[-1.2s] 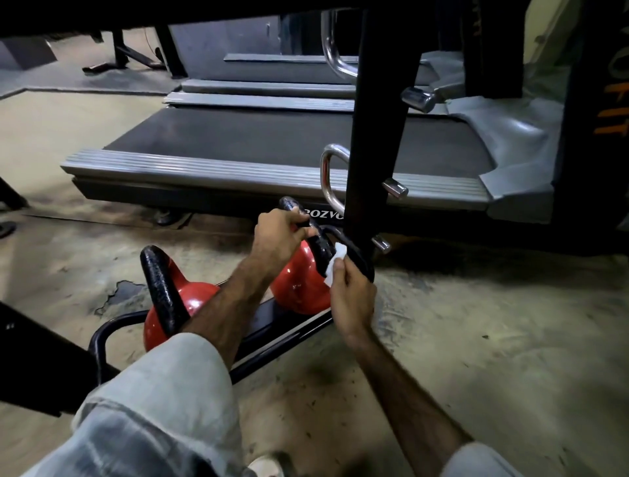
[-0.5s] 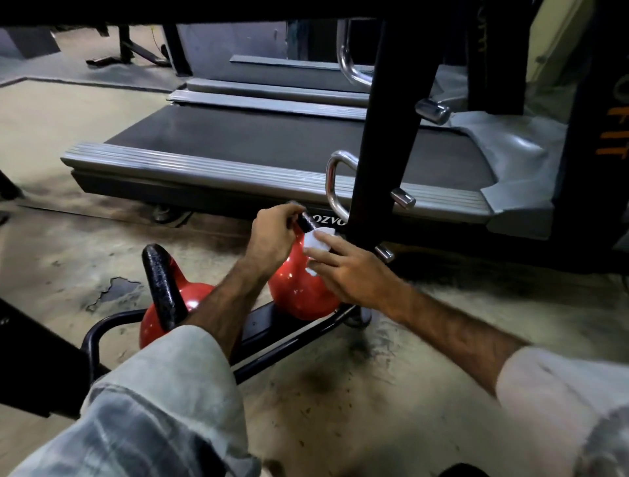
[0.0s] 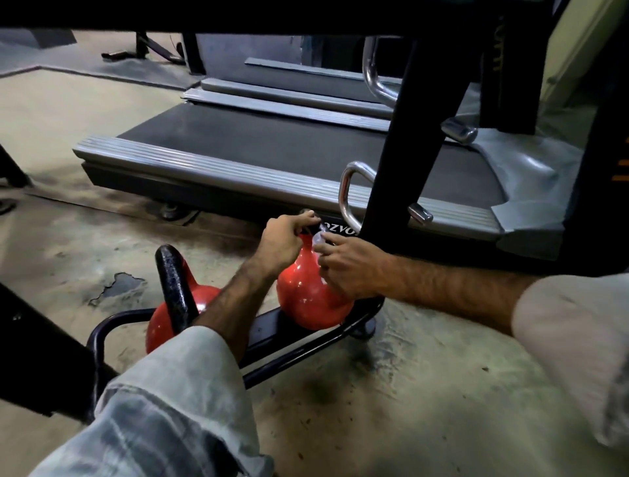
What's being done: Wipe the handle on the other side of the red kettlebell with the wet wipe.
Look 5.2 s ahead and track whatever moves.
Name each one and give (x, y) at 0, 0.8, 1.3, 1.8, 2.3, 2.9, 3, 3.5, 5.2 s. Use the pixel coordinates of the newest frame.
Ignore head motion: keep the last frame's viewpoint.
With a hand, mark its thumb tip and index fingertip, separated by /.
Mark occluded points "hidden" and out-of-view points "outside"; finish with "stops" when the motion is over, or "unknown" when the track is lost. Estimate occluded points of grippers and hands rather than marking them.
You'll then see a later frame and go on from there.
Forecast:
white wet wipe: (319, 240) (326, 227) (318, 236) (324, 216) (308, 229) (305, 240) (299, 235) (319, 212) hidden
left hand: (305, 235)/(316, 220) (299, 238)/(315, 219) (290, 241)/(314, 218) (330, 265)/(335, 249) (339, 267)/(336, 255) (341, 265)/(338, 249) (337, 265)/(335, 249) (338, 257)/(335, 250) (332, 253)/(334, 241)
right hand: (332, 277)/(336, 266) (330, 229)/(325, 238) (321, 236)/(308, 238) (322, 222)/(320, 232) (312, 229)/(307, 235) (306, 233)/(311, 238) (303, 229)/(305, 235) (324, 215)/(324, 215) unknown

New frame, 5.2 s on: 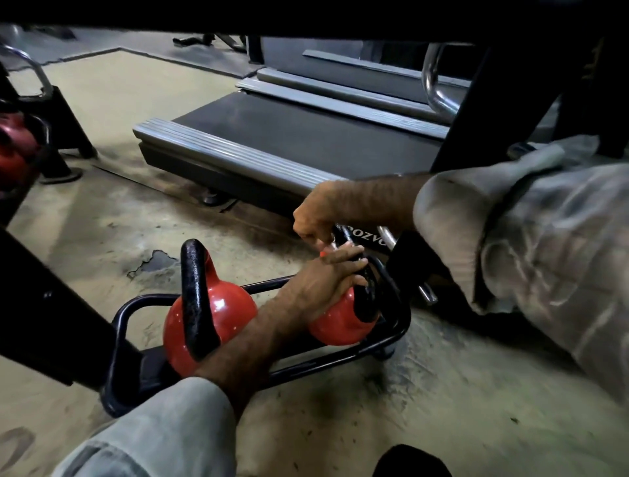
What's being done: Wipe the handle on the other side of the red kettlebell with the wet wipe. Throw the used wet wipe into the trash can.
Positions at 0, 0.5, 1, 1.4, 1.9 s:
white wet wipe: hidden (327, 242) (343, 234) (400, 264) hidden
left hand: (358, 274)/(362, 260) (362, 275)/(368, 261) (353, 277)/(349, 268) (325, 301)/(334, 293) unknown

